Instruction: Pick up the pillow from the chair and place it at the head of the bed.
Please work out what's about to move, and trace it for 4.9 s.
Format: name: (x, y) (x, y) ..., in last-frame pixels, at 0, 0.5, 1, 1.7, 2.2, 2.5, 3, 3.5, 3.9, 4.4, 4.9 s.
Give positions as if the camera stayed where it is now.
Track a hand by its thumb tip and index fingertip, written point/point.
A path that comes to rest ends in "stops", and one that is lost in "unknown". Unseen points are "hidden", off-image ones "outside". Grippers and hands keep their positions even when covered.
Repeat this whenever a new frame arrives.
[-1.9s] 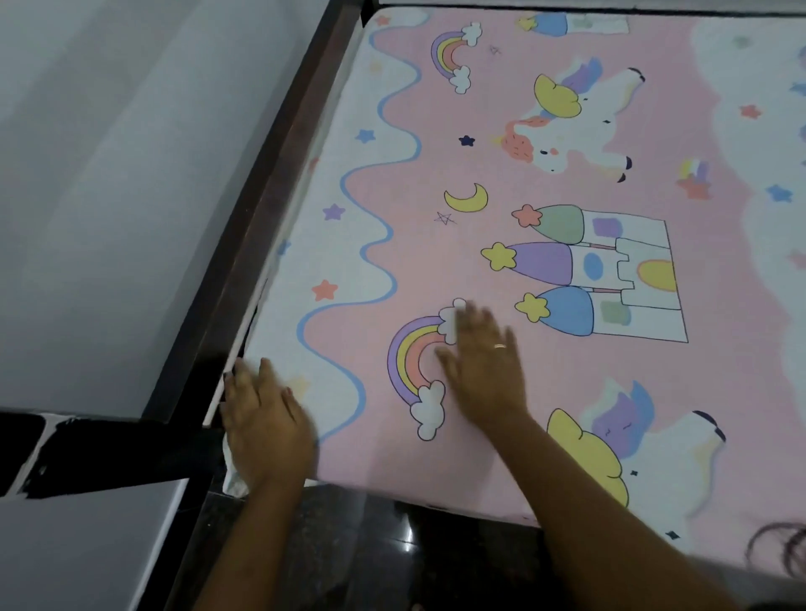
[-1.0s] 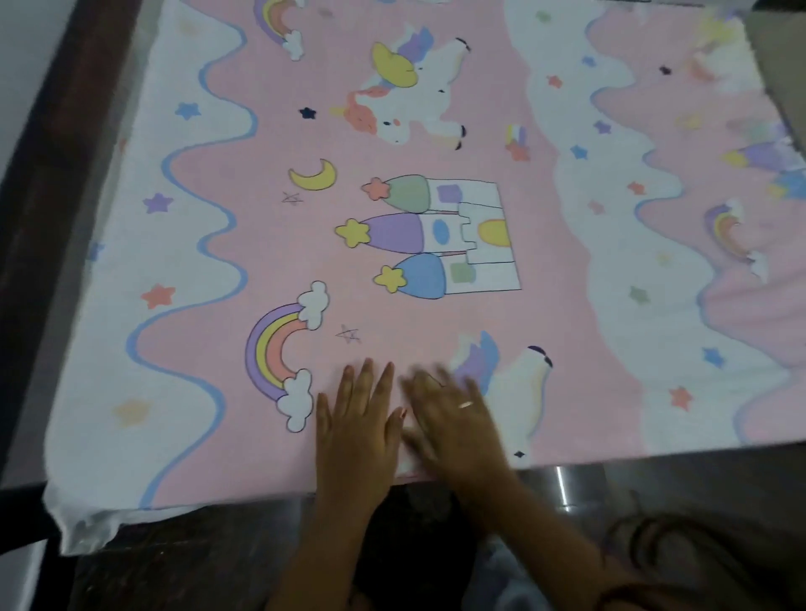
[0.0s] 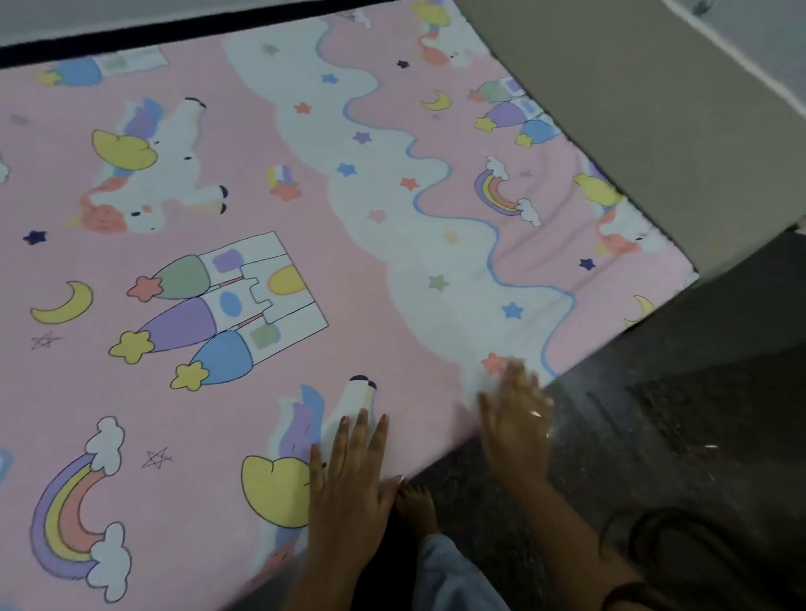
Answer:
left hand: (393, 482)/(377, 429) outside/(294, 533) unknown
right hand: (483, 389)/(509, 372) (451, 458)/(464, 417) (68, 500)/(133, 294) unknown

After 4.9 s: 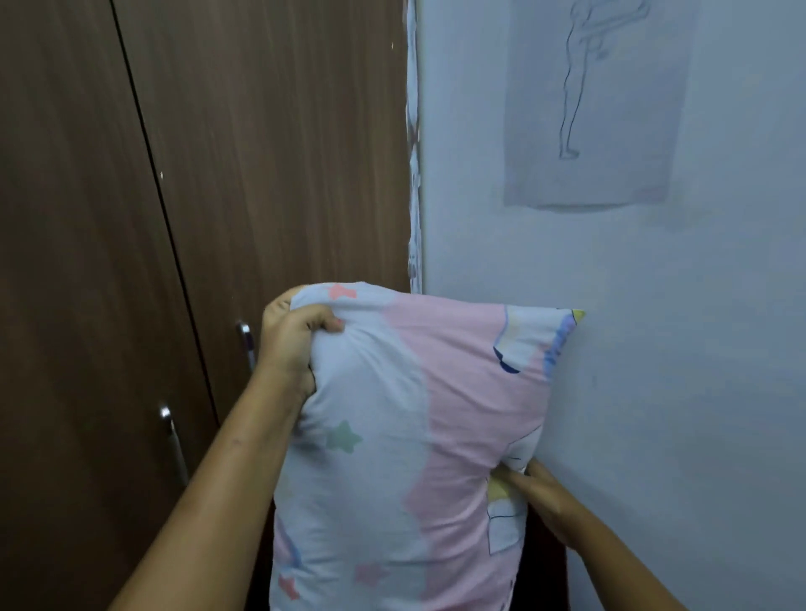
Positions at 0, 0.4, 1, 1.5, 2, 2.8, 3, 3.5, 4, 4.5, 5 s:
pink and white unicorn pillow: (409, 472) (432, 418) (469, 431) outside hidden hidden hidden hidden hidden hidden hidden
left hand: (341, 331)/(341, 301) (300, 222)/(302, 236) (376, 438)/(390, 433) (478, 469)/(489, 491) unknown
right hand: (484, 470)/(489, 448) (561, 366)/(555, 361) (612, 334)/(596, 338) outside unknown

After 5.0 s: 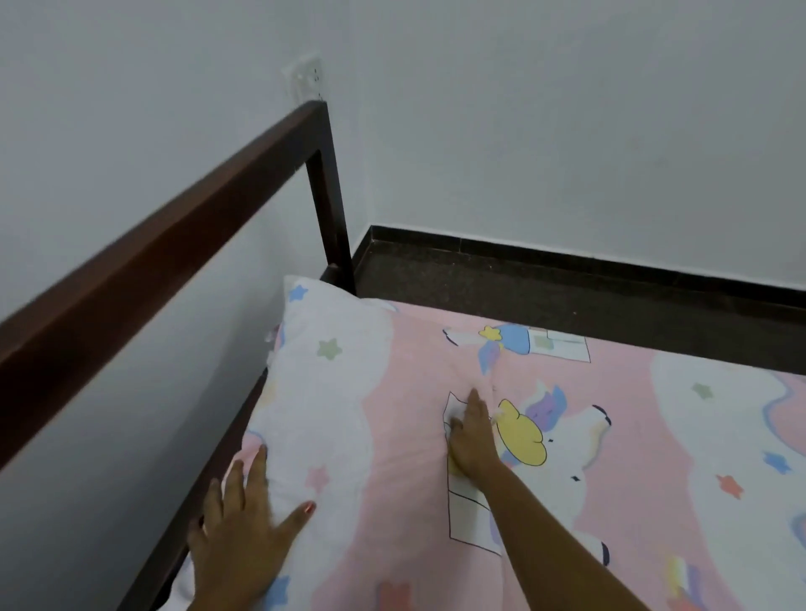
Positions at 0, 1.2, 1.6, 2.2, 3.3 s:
pink and white unicorn pillow: (371, 485) (327, 486) (327, 486) hidden hidden
left hand: (318, 490)/(277, 474) outside outside outside unknown
right hand: (454, 419)/(475, 390) outside outside outside outside

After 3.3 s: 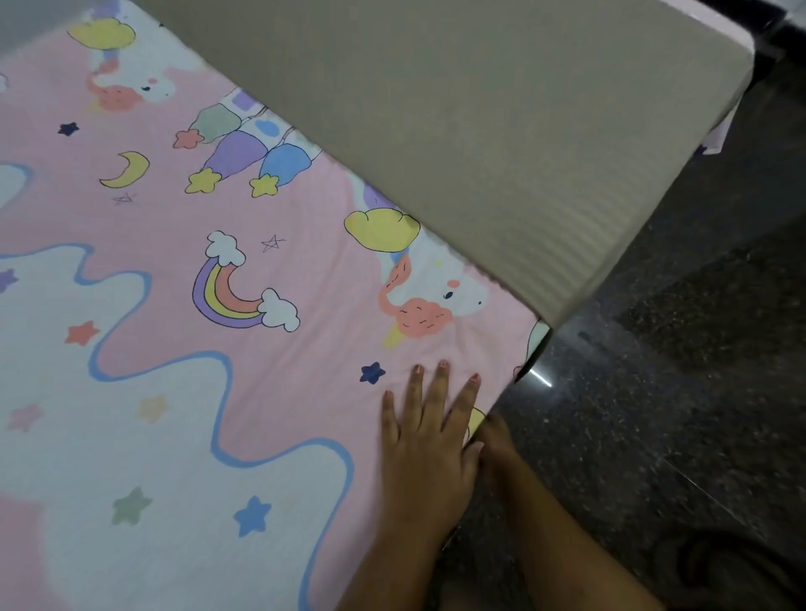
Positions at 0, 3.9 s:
left hand: (473, 438)/(466, 377) (665, 253)/(651, 252)

